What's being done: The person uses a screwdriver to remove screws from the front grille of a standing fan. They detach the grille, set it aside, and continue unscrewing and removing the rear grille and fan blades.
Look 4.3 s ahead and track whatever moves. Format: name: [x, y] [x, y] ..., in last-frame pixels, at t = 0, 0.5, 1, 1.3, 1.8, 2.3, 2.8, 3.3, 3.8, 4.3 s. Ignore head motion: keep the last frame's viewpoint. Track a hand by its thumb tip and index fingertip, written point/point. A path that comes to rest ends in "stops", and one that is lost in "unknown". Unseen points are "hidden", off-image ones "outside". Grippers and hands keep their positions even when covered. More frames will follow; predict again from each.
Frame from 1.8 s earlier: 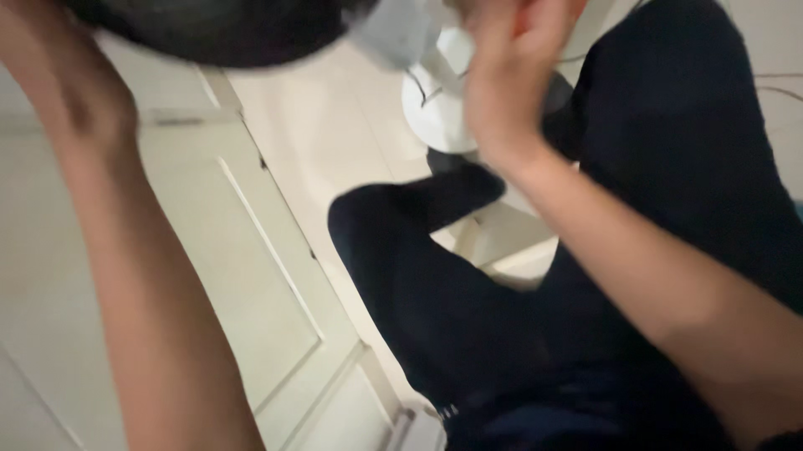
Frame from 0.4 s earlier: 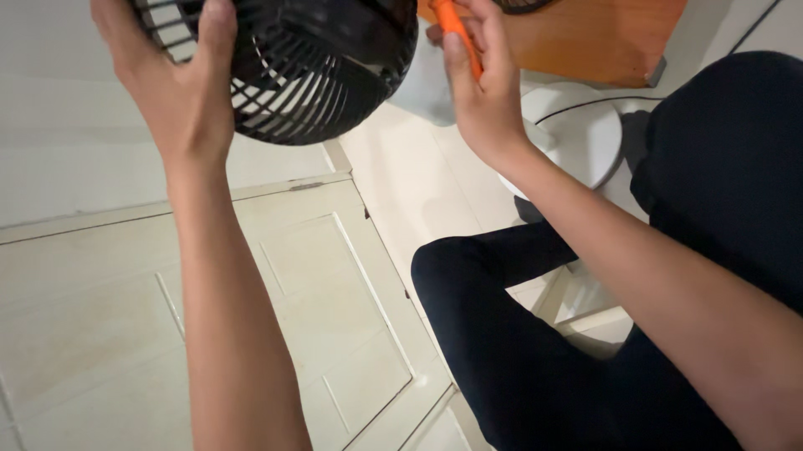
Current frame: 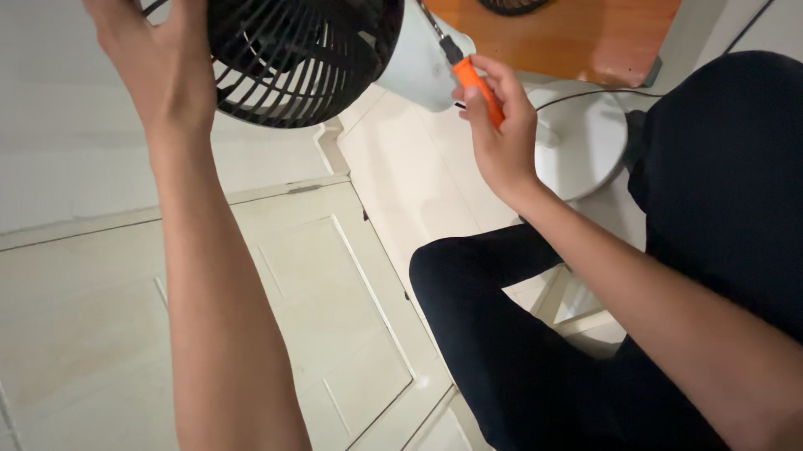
standing fan with black head: [295, 31] [278, 28] outside outside outside outside outside [308, 17] [297, 31] [303, 34]
orange-handled screwdriver: [464, 70] [459, 132] [454, 158] [457, 157] [472, 146] [478, 149] [445, 145] [438, 153] [413, 156] [427, 167]
left hand: outside [172, 13]/outside [227, 16]/outside [225, 7]/outside outside [186, 9]/outside [207, 33]/outside [244, 52]/outside [285, 106]/[158, 36] [332, 118]/[209, 44]
right hand: [469, 86]/[472, 57] [465, 142]/[463, 121] [462, 168]/[457, 148] [466, 168]/[461, 146] [483, 159]/[480, 133] [488, 163]/[485, 139] [456, 161]/[453, 134] [448, 161]/[443, 141] [421, 155]/[416, 150] [427, 158]/[417, 173]

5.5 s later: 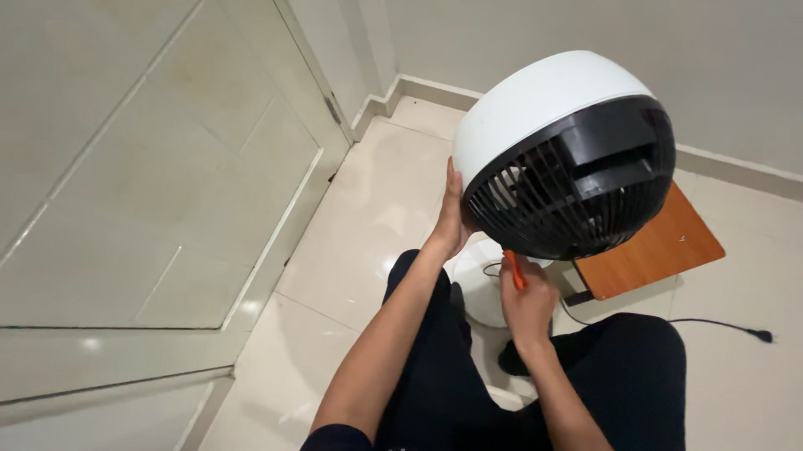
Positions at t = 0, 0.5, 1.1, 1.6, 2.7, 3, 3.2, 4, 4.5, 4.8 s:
standing fan with black head: [567, 163] [565, 171] [558, 167] [541, 160] [488, 196] [495, 206] [524, 196] [552, 174] [562, 178] [568, 177]
orange-handled screwdriver: [513, 264] [515, 263] [520, 270] [518, 272] [507, 279] [524, 286] [521, 290] [533, 278] [536, 282] [533, 271]
white plastic fan ring: [540, 98] [537, 112] [519, 114] [500, 115] [439, 155] [449, 165] [480, 148] [484, 126] [483, 129] [485, 133]
left hand: [451, 171]/[454, 152] [458, 181]/[455, 162] [450, 189]/[444, 173] [438, 198]/[429, 183] [415, 225]/[406, 215] [423, 223]/[416, 213] [438, 216]/[431, 202] [450, 194]/[485, 195] [452, 187]/[494, 192] [458, 184]/[504, 189]
right hand: [507, 263]/[511, 256] [521, 261]/[513, 282] [523, 255]/[507, 264] [513, 258]/[505, 266] [513, 278]/[510, 283] [509, 280]/[508, 278] [513, 292]/[514, 281] [528, 277]/[527, 269] [540, 274]/[520, 268] [530, 279]/[531, 279]

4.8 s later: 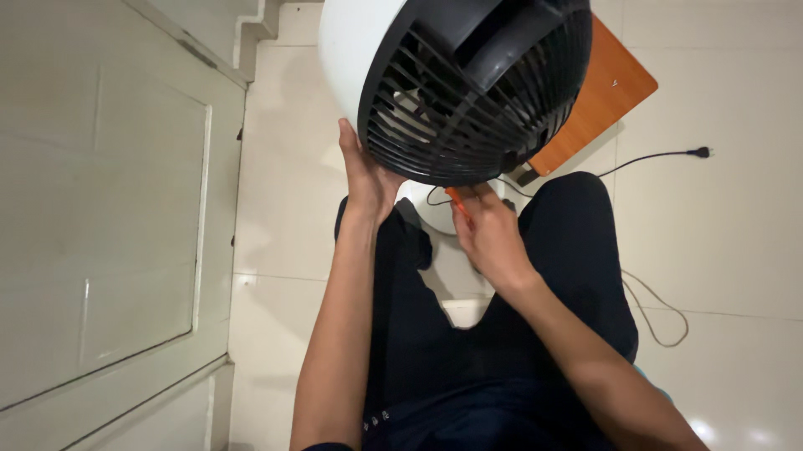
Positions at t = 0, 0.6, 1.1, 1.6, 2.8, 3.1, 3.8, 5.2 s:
standing fan with black head: [464, 78] [459, 76] [449, 71] [436, 61] [468, 83] [459, 81] [443, 78] [467, 62]
orange-handled screwdriver: [455, 198] [457, 193] [454, 184] [453, 180] [464, 199] [451, 193] [463, 194] [450, 196]
white plastic fan ring: [351, 48] [355, 50] [341, 43] [312, 18] [363, 56] [352, 49] [314, 34] outside
left hand: [338, 125]/[401, 111] [337, 126]/[388, 114] [332, 123]/[385, 111] [316, 119]/[365, 100] [356, 145]/[346, 85] [348, 152]/[349, 91] [335, 148]/[376, 114] [313, 132]/[353, 112]
right hand: [454, 208]/[456, 206] [462, 204]/[455, 204] [465, 176]/[450, 184] [447, 184]/[448, 168] [455, 204]/[455, 190] [459, 197]/[448, 198] [460, 201]/[460, 186] [451, 207]/[453, 179]

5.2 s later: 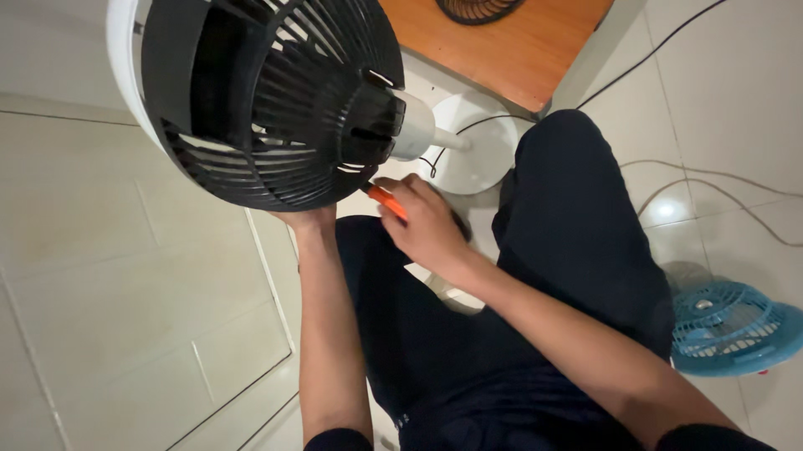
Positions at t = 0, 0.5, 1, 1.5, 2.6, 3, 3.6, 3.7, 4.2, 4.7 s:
standing fan with black head: [270, 94] [289, 104] [295, 84] [298, 36] stops
orange-handled screwdriver: [381, 198] [434, 188] [484, 186] [521, 186] [348, 219] [597, 215] outside outside outside outside
white plastic fan ring: [125, 63] [160, 74] [189, 70] [222, 60] [132, 201] [407, 80] outside outside outside outside
left hand: [256, 169]/[286, 140] [295, 170]/[309, 155] [251, 163]/[285, 128] [245, 150]/[284, 130] [193, 300]/[218, 292] [349, 252]/[356, 223] [436, 143]/[430, 129] [423, 153]/[415, 138] [418, 172]/[425, 168] [379, 197]/[379, 190]
right hand: [385, 208]/[379, 181] [439, 198]/[436, 178] [489, 194]/[483, 190] [528, 198]/[516, 200] [314, 223]/[314, 183] [526, 191]/[520, 179] [707, 2]/[709, 6] outside outside outside

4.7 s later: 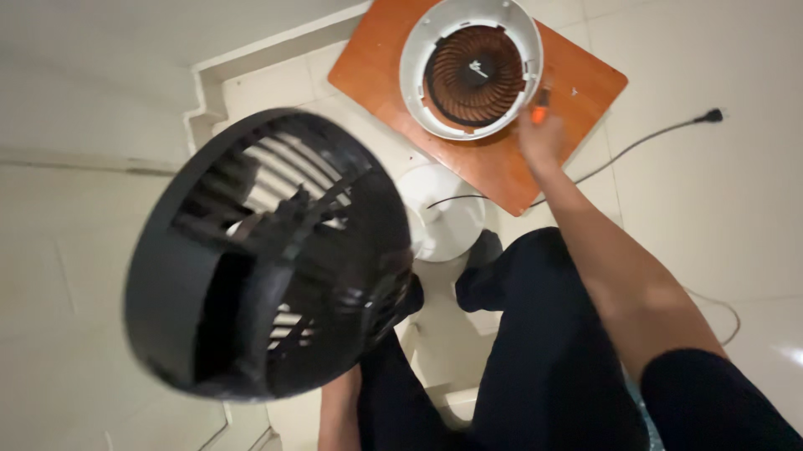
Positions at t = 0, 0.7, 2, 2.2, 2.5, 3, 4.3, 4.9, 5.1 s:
standing fan with black head: [270, 254] [251, 278] [188, 319] [223, 294] [230, 296] [297, 234] [270, 286] [259, 311] [252, 314]
orange-handled screwdriver: [541, 106] [447, 286] [335, 301] [369, 275] [376, 266] [439, 208] [422, 249] [465, 299] [461, 307]
white plastic fan ring: [470, 68] [429, 184] stops
left hand: [350, 327]/[348, 315] [269, 313]/[256, 294] [348, 342]/[321, 327] [387, 345]/[345, 319] [411, 360]/[363, 318] [332, 338]/[311, 316] [294, 298]/[274, 283] [307, 313]/[257, 289] [313, 313]/[263, 290]
right hand: [522, 108]/[526, 126] [400, 290]/[413, 233] [297, 321]/[317, 229] [339, 304]/[344, 190] [364, 293]/[323, 185] [435, 250]/[374, 120] [387, 282]/[380, 165] [428, 302]/[432, 288] [428, 308]/[430, 296]

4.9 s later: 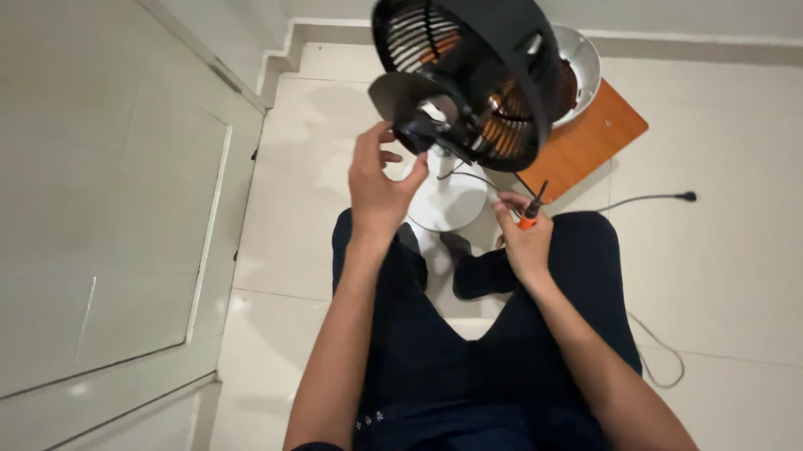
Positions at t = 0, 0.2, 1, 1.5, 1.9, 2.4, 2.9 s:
standing fan with black head: [467, 75] [471, 76] [432, 68] [446, 49] [485, 39] [484, 48] [473, 58]
orange-handled screwdriver: [532, 212] [524, 220] [605, 77] [594, 110] [587, 131] [579, 154] [565, 148]
left hand: [425, 158]/[393, 122] [427, 162]/[400, 123] [419, 149]/[380, 118] [409, 136]/[369, 110] [344, 118]/[344, 111] [387, 84]/[387, 77] [379, 100]/[389, 97]
right hand: [499, 207]/[501, 200] [494, 215]/[495, 209] [550, 59]/[558, 53] outside outside [538, 144]/[559, 111] [524, 133]/[525, 124]

